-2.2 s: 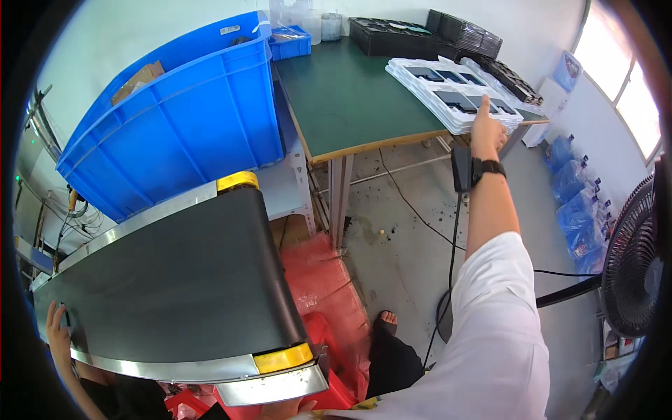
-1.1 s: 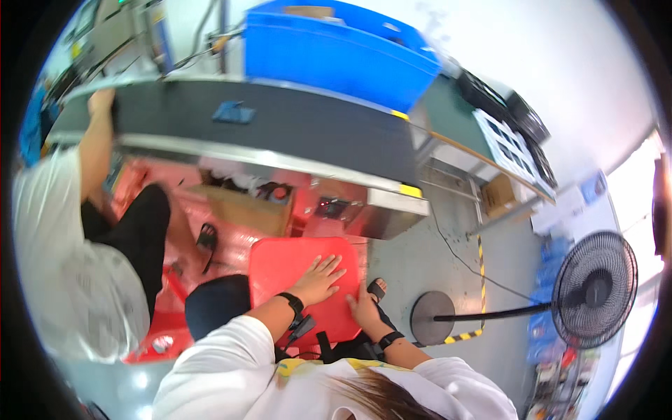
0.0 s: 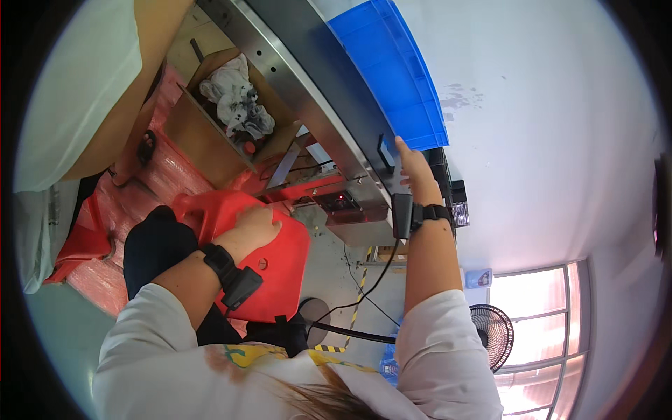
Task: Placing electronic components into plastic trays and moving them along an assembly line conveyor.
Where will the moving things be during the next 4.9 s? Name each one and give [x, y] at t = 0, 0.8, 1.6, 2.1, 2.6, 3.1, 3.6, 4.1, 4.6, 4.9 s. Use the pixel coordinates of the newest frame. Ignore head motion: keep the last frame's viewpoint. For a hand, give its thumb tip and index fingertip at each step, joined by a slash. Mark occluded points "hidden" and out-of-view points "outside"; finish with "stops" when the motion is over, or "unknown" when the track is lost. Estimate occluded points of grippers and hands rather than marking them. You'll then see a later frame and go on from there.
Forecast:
stack of dark blue components: [385, 153] [382, 150] [247, 162] [221, 179] [224, 184] [232, 178] [236, 113] [328, 94] [332, 122] [352, 142]
left hand: [288, 226]/[279, 216] [265, 218]/[252, 203] [277, 160]/[304, 190] [265, 152]/[296, 173] [268, 158]/[294, 179] [274, 163]/[294, 181] [270, 154]/[304, 183] [260, 150]/[288, 169] stops
right hand: [395, 140]/[404, 156] [396, 150]/[404, 163] [283, 196]/[317, 147] [283, 189]/[298, 162] [270, 198]/[291, 172] [271, 204]/[292, 170] [314, 142]/[328, 119] [375, 88]/[382, 107] [374, 118]/[384, 134] [384, 141]/[397, 149]

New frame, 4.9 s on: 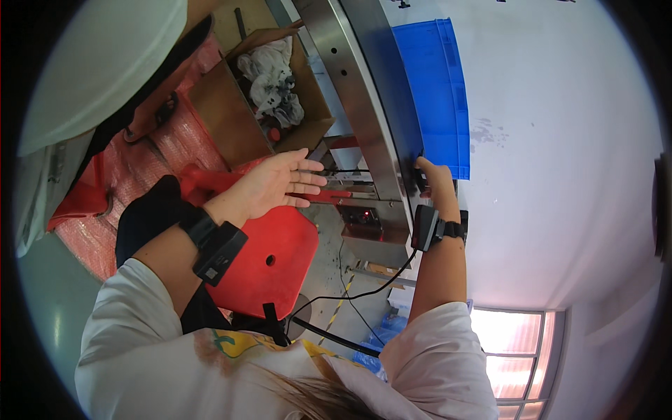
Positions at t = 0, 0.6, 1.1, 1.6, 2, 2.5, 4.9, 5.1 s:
stack of dark blue components: [419, 176] [286, 203] [302, 201] [350, 271] [322, 285] [304, 295] [421, 177] [422, 184]
left hand: [303, 150]/[321, 170] [302, 152]/[320, 179] [307, 151]/[324, 188] [309, 183]/[306, 205] [383, 277]/[337, 306] [332, 366]/[299, 347] [287, 235]/[264, 235] [283, 232]/[261, 231]
right hand: [416, 163]/[423, 172] [285, 219]/[314, 162] [289, 222]/[326, 168] [332, 296]/[360, 230] [316, 303]/[335, 266] [299, 305]/[314, 271] [419, 160]/[426, 174] [423, 172]/[426, 182]

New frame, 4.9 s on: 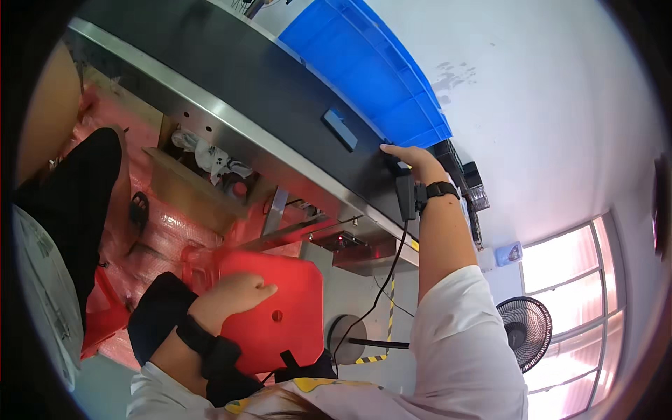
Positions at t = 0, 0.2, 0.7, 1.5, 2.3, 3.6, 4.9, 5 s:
stack of dark blue components: [396, 162] [401, 168] [392, 174] [379, 130] [357, 106] [363, 114] [427, 245] [435, 268]
left hand: [275, 290]/[257, 297] [271, 288]/[253, 294] [264, 285]/[250, 285] [262, 282]/[248, 278] [255, 282]/[244, 278] [253, 280]/[242, 276] [171, 176]/[225, 195] [149, 154]/[221, 159]
right hand: [382, 147]/[401, 154] [395, 156]/[406, 162] [381, 155]/[399, 162] [372, 118]/[381, 129] [343, 92]/[365, 101] [349, 102]/[362, 108] [432, 256]/[432, 237] [438, 278]/[437, 258]

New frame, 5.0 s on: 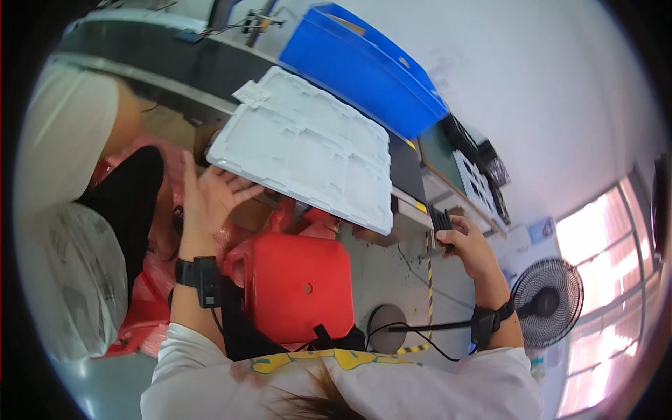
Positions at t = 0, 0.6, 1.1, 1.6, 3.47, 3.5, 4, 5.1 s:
stack of dark blue components: [441, 225] [463, 237] [468, 215] [446, 162] hidden hidden hidden hidden
white plastic tray: [307, 147] [320, 210] [283, 312] [262, 285] [299, 287] [298, 287] [302, 284] [305, 284]
dark blue flat component: [188, 37] [188, 37] [188, 37] [188, 37] [295, 234] [293, 237] [281, 250] [281, 250]
dark blue flat component: hidden hidden hidden [215, 33] [215, 33] [215, 33] [215, 33] [325, 256]
left hand: [190, 150]/[244, 151] [253, 285]/[263, 249] [210, 381]/[220, 353] [254, 368]/[241, 342] [259, 265]/[243, 253] [260, 265]/[244, 252] [264, 273]/[255, 243] [265, 273]/[261, 242]
right hand: [441, 230]/[445, 218] [464, 238]/[462, 237] [468, 215]/[463, 216] [441, 164]/[450, 169] [296, 236]/[298, 223] [295, 240]/[296, 226] [351, 118]/[353, 111] [335, 254]/[331, 241]

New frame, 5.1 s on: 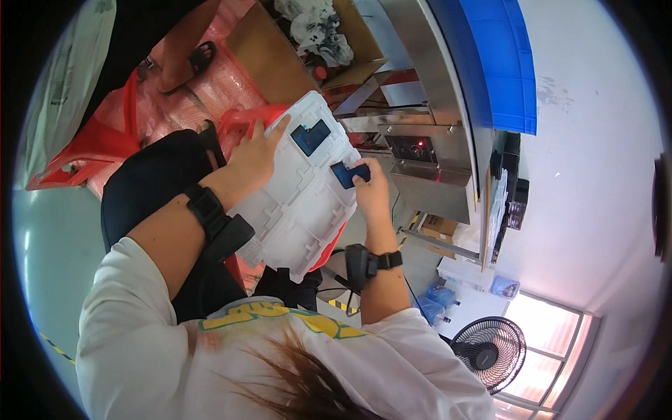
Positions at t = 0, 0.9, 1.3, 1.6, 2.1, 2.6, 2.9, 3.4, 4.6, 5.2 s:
dark blue flat component: hidden hidden [465, 29] [474, 47] [496, 48] [282, 177] stops
dark blue flat component: hidden hidden hidden hidden hidden hidden [458, 26] [479, 80] [495, 85] [329, 215]
dark blue flat component: hidden hidden hidden hidden hidden hidden hidden outside [491, 89] [329, 216]
left hand: [267, 154]/[284, 117] [265, 155]/[266, 116] [259, 160]/[261, 125] [264, 155]/[263, 125] [249, 171]/[251, 170] [254, 171]/[252, 166] [274, 166]/[255, 142] [263, 173]/[245, 143] [265, 171]/[249, 154] [266, 169]/[252, 155]
right hand: [354, 178]/[359, 162] [424, 119]/[423, 97] [475, 19]/[477, 47] [472, 31]/[467, 47] [491, 55]/[492, 58] [297, 182]/[321, 170] [427, 91]/[430, 90] [479, 62]/[488, 86] [484, 70]/[492, 86] [322, 226]/[347, 193]

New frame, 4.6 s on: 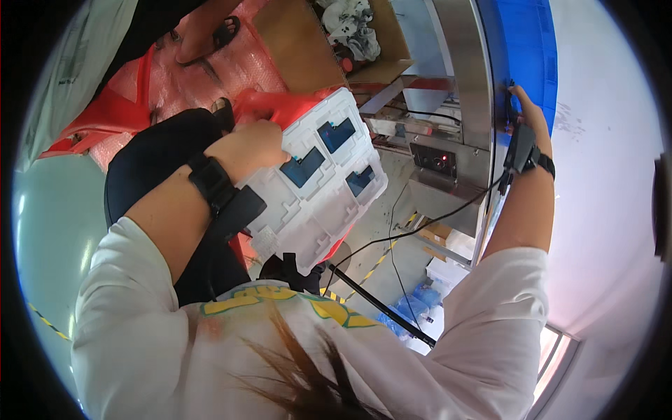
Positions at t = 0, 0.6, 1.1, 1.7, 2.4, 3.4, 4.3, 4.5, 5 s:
white plastic tray: [313, 184] [314, 183] [309, 183] [305, 183] [303, 195] [307, 188] [314, 185] [313, 190] [309, 198]
dark blue flat component: [336, 134] [336, 134] [336, 134] [336, 134] [336, 134] [336, 134] [331, 138] [327, 140] [329, 152]
dark blue flat component: [360, 181] [360, 181] [360, 181] [360, 181] [360, 181] [360, 181] [359, 181] [358, 181] [354, 194]
dark blue flat component: [512, 103] [339, 207] [306, 222] [288, 215] [266, 207] [266, 207] [271, 213] [269, 221] [267, 202]
dark blue flat component: [508, 105] [340, 209] [327, 206] [327, 210] [327, 210] [327, 210] [338, 213] [340, 217] [329, 218]
dark blue flat component: hidden hidden hidden hidden [353, 110] [304, 235] [308, 242] [309, 246] [297, 244]
left hand: [281, 157]/[265, 138] [282, 156]/[268, 140] [273, 161]/[270, 149] [253, 170]/[252, 157] [251, 175]/[255, 162] [248, 172]/[250, 158] [269, 179]/[253, 157] [270, 188]/[252, 173] outside
right hand: [505, 87]/[509, 103] [332, 218]/[359, 187] [298, 229]/[329, 191] [267, 227]/[269, 202] [359, 142]/[357, 129] [305, 244]/[322, 226] [330, 237]/[317, 237] [324, 248]/[318, 237] [313, 255]/[313, 243]

